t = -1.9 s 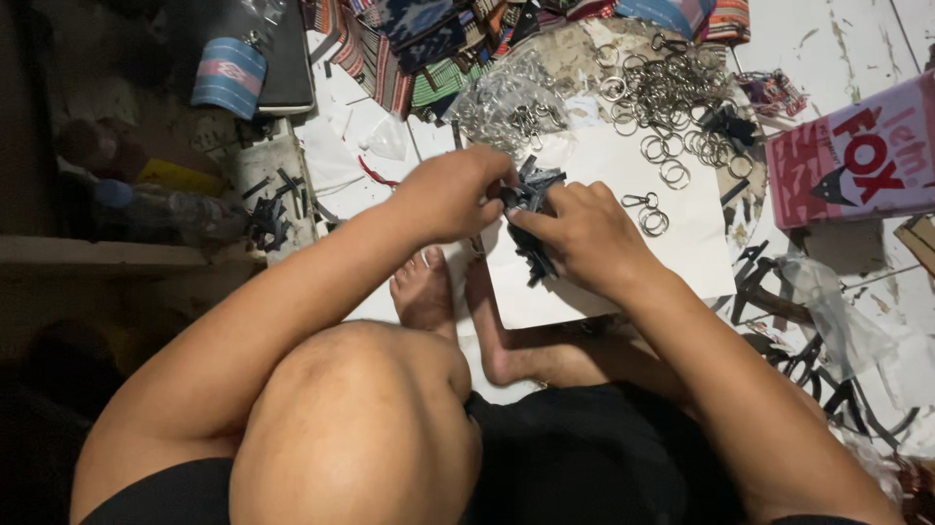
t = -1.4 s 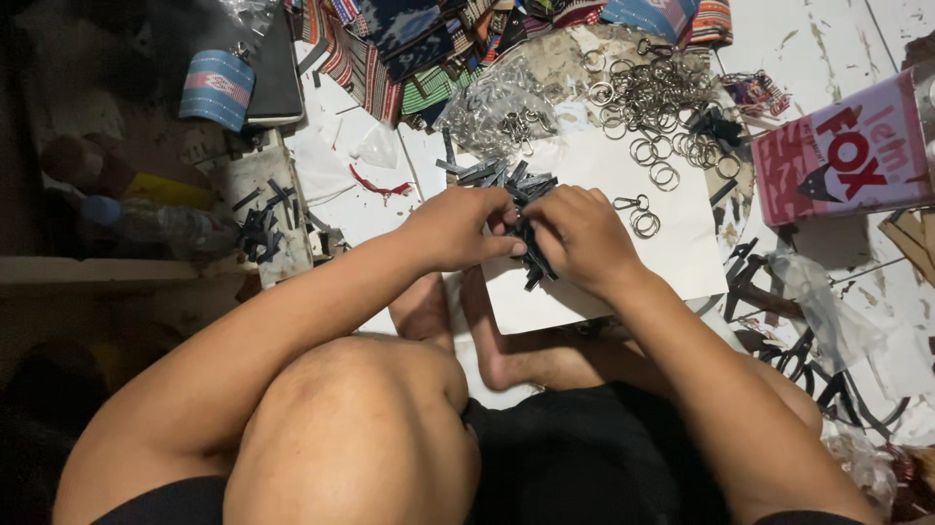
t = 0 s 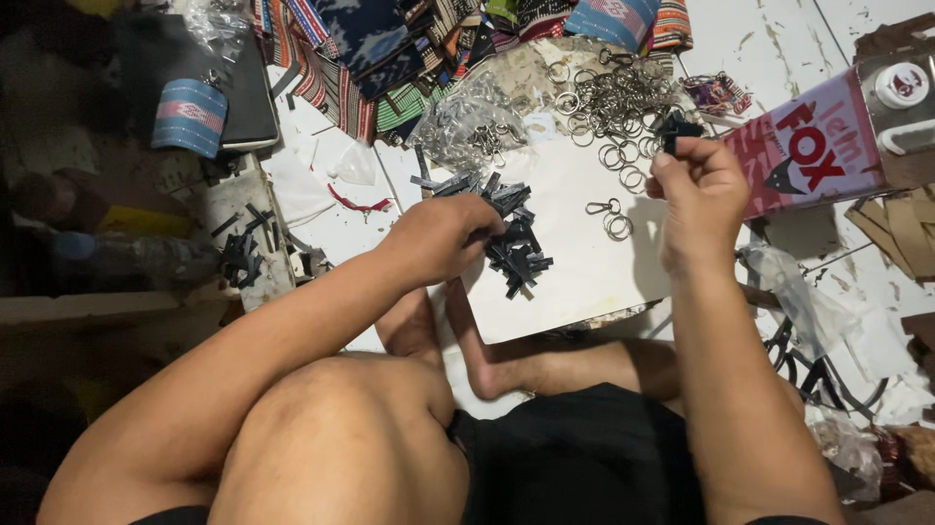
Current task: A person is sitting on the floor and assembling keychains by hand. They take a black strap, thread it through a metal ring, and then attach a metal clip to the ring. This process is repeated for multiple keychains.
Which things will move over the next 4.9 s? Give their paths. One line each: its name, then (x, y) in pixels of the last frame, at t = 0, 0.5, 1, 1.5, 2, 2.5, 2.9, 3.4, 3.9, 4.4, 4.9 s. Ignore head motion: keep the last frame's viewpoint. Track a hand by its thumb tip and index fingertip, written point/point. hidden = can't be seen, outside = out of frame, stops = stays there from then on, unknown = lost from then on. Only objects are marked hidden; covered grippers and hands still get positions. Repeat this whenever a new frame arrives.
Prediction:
short black strap: (671, 143) (549, 162) (536, 179) (520, 199) (526, 180) (516, 188) (519, 191) (515, 186) (524, 196) (521, 204) (520, 208)
metal swivel clip: hidden hidden hidden hidden (490, 162) (495, 187) (483, 198) (501, 188) (508, 190) (508, 199) (507, 200)
left hand: (486, 242)/(495, 231) (496, 244)/(489, 233) (490, 232)/(486, 222) (510, 217)/(513, 201) (487, 165)/(480, 147) (507, 194)/(501, 176) (504, 201)/(509, 192) (503, 193)/(506, 176) (498, 189)/(497, 170) (508, 204)/(504, 186) (506, 207)/(514, 188)
right hand: (662, 157)/(680, 147) (561, 187)/(540, 179) (503, 164)/(514, 159) (519, 210)/(522, 209) (532, 198)/(541, 175) (528, 198)/(530, 180) (525, 203)/(526, 176) (522, 202)/(528, 187) (531, 209)/(539, 207) (528, 215)/(535, 213) (529, 220)/(534, 215)

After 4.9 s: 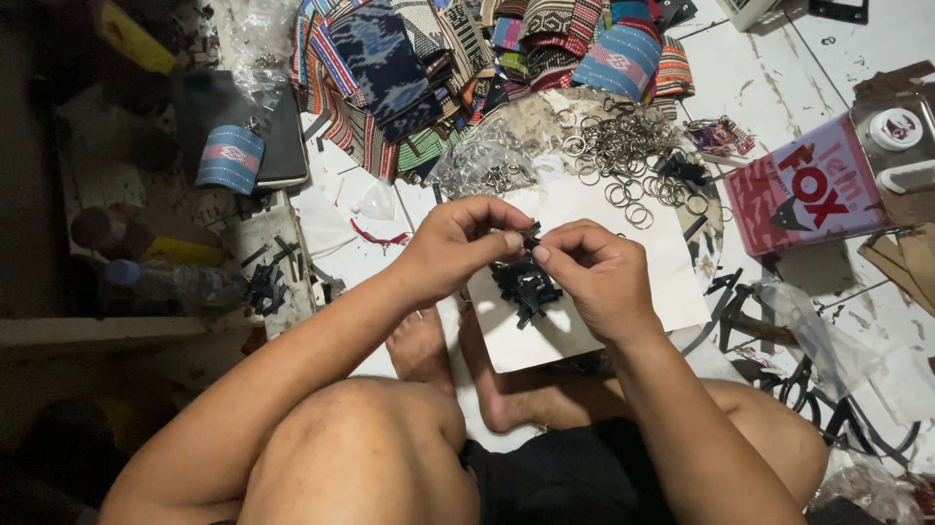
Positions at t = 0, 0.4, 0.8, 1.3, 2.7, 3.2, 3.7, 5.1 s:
short black strap: (530, 241) (530, 234) (535, 239) (539, 248) (510, 210) (508, 212) (509, 213) (503, 204)
left hand: (518, 240)/(524, 222) (520, 242)/(516, 225) (524, 243)/(517, 224) (523, 242)/(520, 224) (500, 223)/(498, 214) (496, 223)/(493, 214) stops
right hand: (539, 251)/(544, 247) (547, 259)/(557, 230) (545, 257)/(555, 245) (544, 258)/(552, 258) outside outside outside (627, 269)/(635, 250)

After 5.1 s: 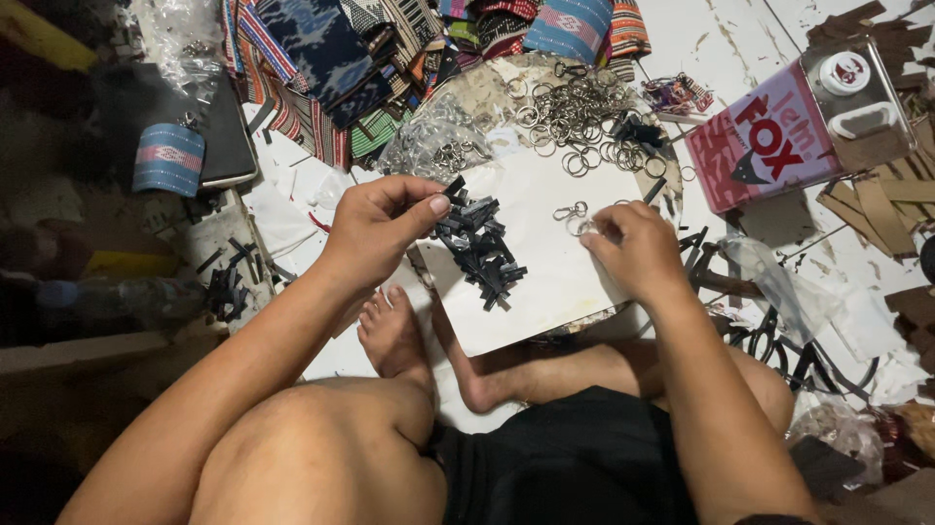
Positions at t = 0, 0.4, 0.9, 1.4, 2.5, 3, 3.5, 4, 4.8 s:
short black strap: (453, 187) (452, 187) (453, 188) (457, 190) (470, 191) (471, 183) (478, 189) (479, 193) (483, 210)
metal key ring: hidden hidden hidden (678, 169) (503, 199) (477, 213) (464, 216) (467, 219) (467, 226)
metal key ring: (587, 230) (606, 236) (613, 242) stops
left hand: (443, 203)/(444, 194) (444, 204)/(443, 192) (442, 204)/(443, 192) (445, 204)/(450, 190) (462, 208)/(464, 192) (462, 203)/(462, 184) (467, 209)/(468, 187) (467, 215)/(469, 194) (469, 223)/(469, 208)
right hand: (590, 241)/(596, 221) (626, 229)/(628, 218) (651, 176)/(671, 163) (651, 182)/(664, 166) (512, 200)/(522, 195) (484, 221)/(498, 219) (462, 227)/(466, 229) (462, 233)/(469, 236) (490, 226)/(502, 213)

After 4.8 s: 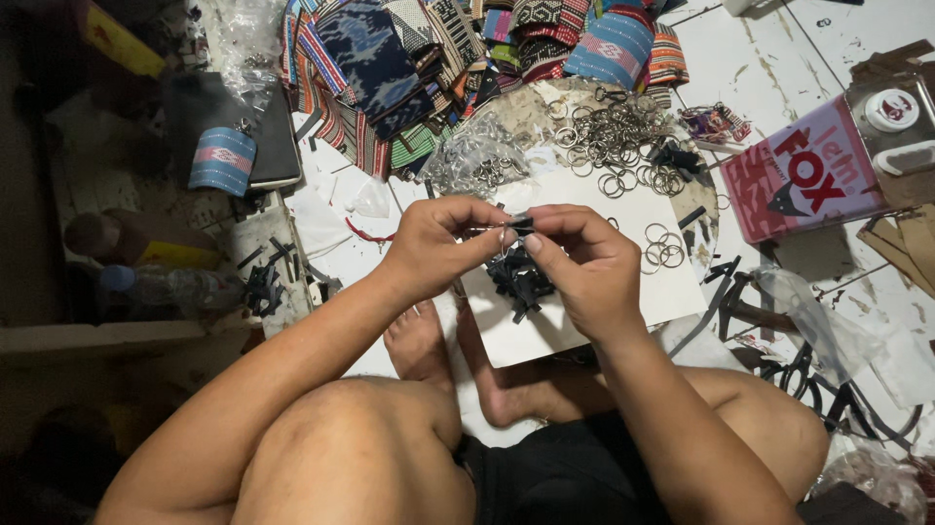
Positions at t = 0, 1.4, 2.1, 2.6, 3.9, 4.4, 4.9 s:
short black strap: (522, 223) (526, 243) (530, 250) (523, 262) (532, 270) hidden hidden
metal swivel clip: (489, 227) (508, 243) (520, 238) (519, 249) (522, 254) (562, 409) hidden
metal key ring: (505, 238) (514, 254) (520, 245) (516, 255) (514, 262) (549, 414) hidden
left hand: (507, 234)/(508, 220) (515, 255)/(517, 242) (508, 237)/(518, 236) (509, 243)/(521, 244) (506, 242)/(527, 240) (466, 195)/(471, 173) (448, 182)/(444, 158)
right hand: (528, 239)/(541, 227) (538, 250)/(548, 239) (540, 256)/(537, 252) (528, 269)/(526, 265) (538, 270)/(534, 275) (585, 400)/(580, 404) (587, 353)/(596, 361)

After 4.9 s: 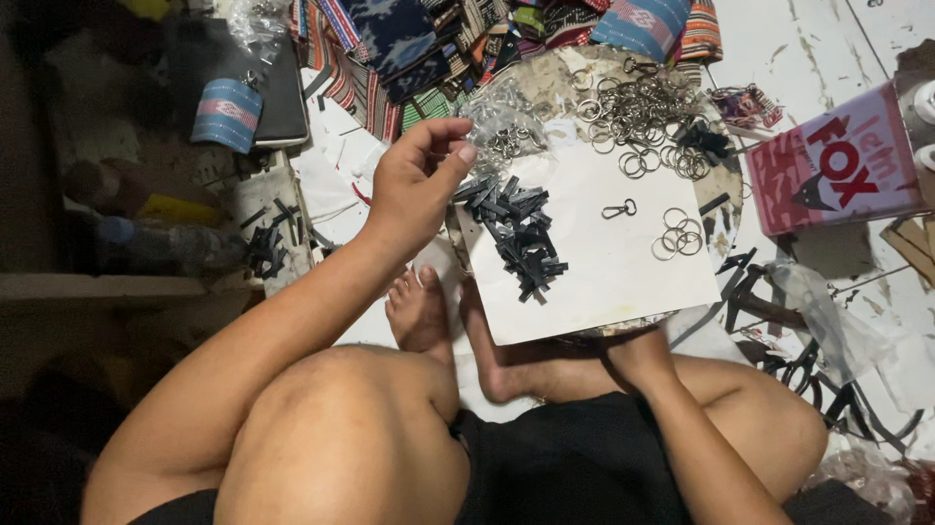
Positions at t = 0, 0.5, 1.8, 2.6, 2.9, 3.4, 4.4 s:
short black strap: hidden hidden (522, 220) (539, 204) (538, 216) (526, 216) (522, 217)
left hand: (470, 150)/(467, 123) (479, 175)/(480, 152) (506, 243)/(522, 209) (522, 208)/(534, 213) (530, 229)/(535, 207) (519, 215)/(514, 217) (514, 214)/(518, 206)
right hand: (595, 336)/(603, 346) (569, 357)/(566, 349) (535, 246)/(527, 229) (548, 214)/(542, 202) (538, 219)/(537, 206) (531, 217)/(524, 202) (530, 228)/(530, 225)

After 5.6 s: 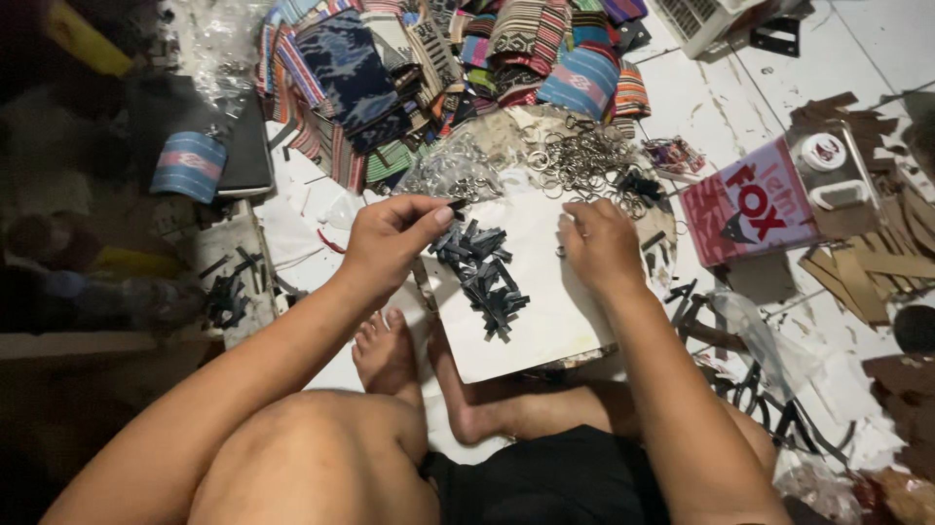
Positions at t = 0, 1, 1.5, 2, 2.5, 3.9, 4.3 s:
metal swivel clip: hidden hidden (492, 204) (461, 212) (462, 246) hidden (491, 254)
short black strap: hidden hidden hidden hidden hidden (526, 270) (509, 262)
left hand: (447, 213)/(445, 202) (408, 188)/(409, 180) (437, 207)/(435, 187) (438, 206)/(440, 193) (467, 254)/(468, 243) (461, 262)/(468, 251) (490, 265)/(491, 242)
right hand: (565, 224)/(566, 210) (465, 207)/(469, 188) (511, 199)/(511, 194) (488, 218)/(486, 206) (495, 319)/(496, 288) (537, 268)/(544, 253) (513, 276)/(528, 259)

